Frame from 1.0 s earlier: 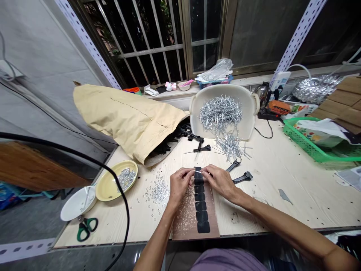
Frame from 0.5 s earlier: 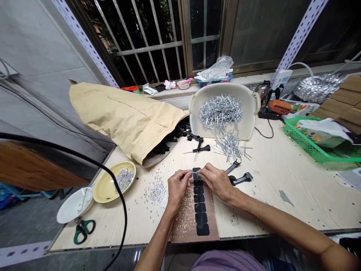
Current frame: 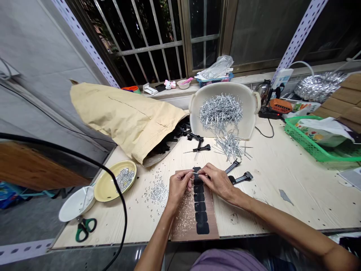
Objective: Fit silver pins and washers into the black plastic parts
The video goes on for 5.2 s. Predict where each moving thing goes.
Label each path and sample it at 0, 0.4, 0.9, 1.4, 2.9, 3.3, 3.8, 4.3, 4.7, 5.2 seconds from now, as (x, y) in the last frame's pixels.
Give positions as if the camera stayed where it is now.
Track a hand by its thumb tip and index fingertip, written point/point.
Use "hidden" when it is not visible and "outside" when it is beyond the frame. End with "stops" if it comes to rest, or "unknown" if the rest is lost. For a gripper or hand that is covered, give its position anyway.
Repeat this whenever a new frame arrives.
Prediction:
left hand: (192, 173)/(194, 172) (193, 172)/(195, 173) (194, 171)/(195, 179) (194, 172)/(194, 180) (194, 169)/(194, 177) (192, 171)/(193, 178) (192, 169)/(192, 176) (191, 168)/(190, 171) (191, 168)/(192, 171) (194, 170)/(194, 171)

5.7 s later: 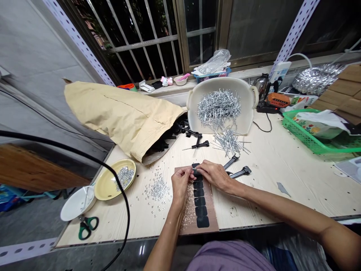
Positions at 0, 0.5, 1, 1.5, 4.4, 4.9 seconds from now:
black plastic part with silver pin: (213, 172) (212, 172) (211, 172) (213, 174) (241, 179) (241, 179)
left hand: (192, 168)/(193, 169) (193, 169)/(193, 171) (193, 170)/(193, 173) (194, 170)/(196, 176) unknown
right hand: (199, 170)/(197, 170) (198, 171)/(198, 173) (198, 172)/(197, 174) (202, 173)/(202, 176) unknown

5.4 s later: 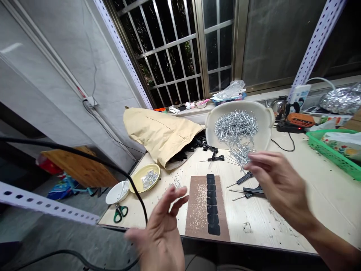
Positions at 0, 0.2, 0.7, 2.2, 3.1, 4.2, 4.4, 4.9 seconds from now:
black plastic part with silver pin: (214, 155) (214, 155) (214, 153) (221, 180) (216, 186) (224, 192) stops
left hand: (128, 231)/(164, 193) (178, 194)/(192, 189) (177, 192)/(181, 189) (184, 177)/(185, 179) (198, 181)/(198, 183) (208, 186)/(208, 188) stops

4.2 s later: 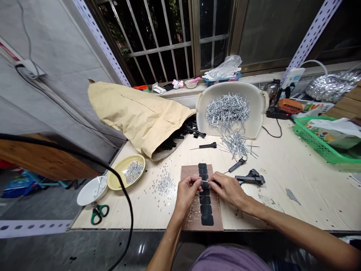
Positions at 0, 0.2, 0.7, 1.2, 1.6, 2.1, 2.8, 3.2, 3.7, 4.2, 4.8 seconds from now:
black plastic part with silver pin: (248, 178) (248, 178) (248, 178) (248, 178) (248, 178) (248, 178) (248, 178) (248, 178) (248, 178) (252, 168) (353, 178)
black plastic part with silver pin: (218, 184) (219, 183) (219, 185) (221, 185) (222, 182) (224, 197) (220, 180) (223, 192) (226, 195) (244, 172) (357, 176)
black plastic part with silver pin: (237, 165) (237, 165) (237, 165) (237, 165) (237, 165) (237, 165) (237, 165) (237, 165) (237, 165) (243, 165) (354, 171)
black plastic part with silver pin: (250, 179) (250, 179) (250, 179) (250, 179) (250, 179) (250, 179) (250, 179) (250, 179) (250, 179) (254, 171) (356, 183)
left hand: (203, 180)/(202, 181) (204, 180)/(202, 180) (204, 181)/(203, 183) (206, 182)/(205, 184) (203, 179)/(203, 178) (193, 176)/(193, 172) (192, 176)/(192, 173) (192, 177)/(192, 173) (192, 177)/(193, 173) (193, 176)/(193, 173) (197, 175)/(194, 170)
right hand: (211, 183)/(209, 184) (212, 183)/(211, 183) (212, 184)/(212, 185) (211, 184)/(212, 187) (211, 180)/(212, 181) (213, 186)/(214, 191) (213, 187)/(215, 192) (215, 187)/(217, 191) (217, 193)/(220, 196) (239, 177)/(232, 173) (325, 166)/(321, 158)

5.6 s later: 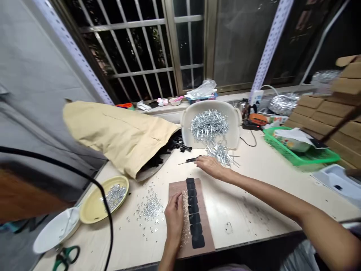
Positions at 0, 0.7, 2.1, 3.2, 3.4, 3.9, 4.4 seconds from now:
black plastic part with silver pin: (194, 160) (208, 164) (198, 189) (202, 191) (202, 189) (202, 193) (216, 185)
left hand: (182, 197)/(183, 192) (162, 192)/(165, 188) (167, 191)/(169, 190) (174, 191)/(177, 192) stops
right hand: (198, 165)/(195, 167) (196, 166)/(195, 167) (178, 191)/(177, 191) (184, 190)/(186, 192) (185, 190)/(186, 193) (185, 192)/(188, 195) (200, 183)/(202, 185)

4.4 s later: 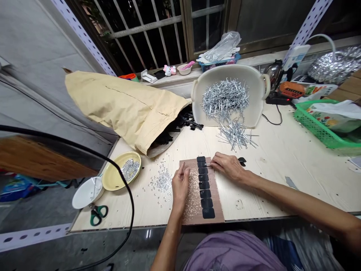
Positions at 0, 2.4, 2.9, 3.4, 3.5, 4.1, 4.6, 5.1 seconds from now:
black plastic part: hidden (192, 128) (195, 145) (195, 145) (195, 145) (195, 145) (195, 145) hidden
black plastic part: hidden (196, 128) (203, 152) stops
bunch of black plastic parts: hidden (185, 117) (178, 120) (179, 126) (181, 130) (184, 128) (183, 134) (181, 133)
right hand: (211, 162)/(214, 163) (192, 128)/(192, 126) (179, 119)/(178, 119) (175, 118)/(176, 114) (176, 122)/(177, 117) (189, 126)/(188, 124) (188, 131)/(188, 130) (189, 129)/(190, 129)

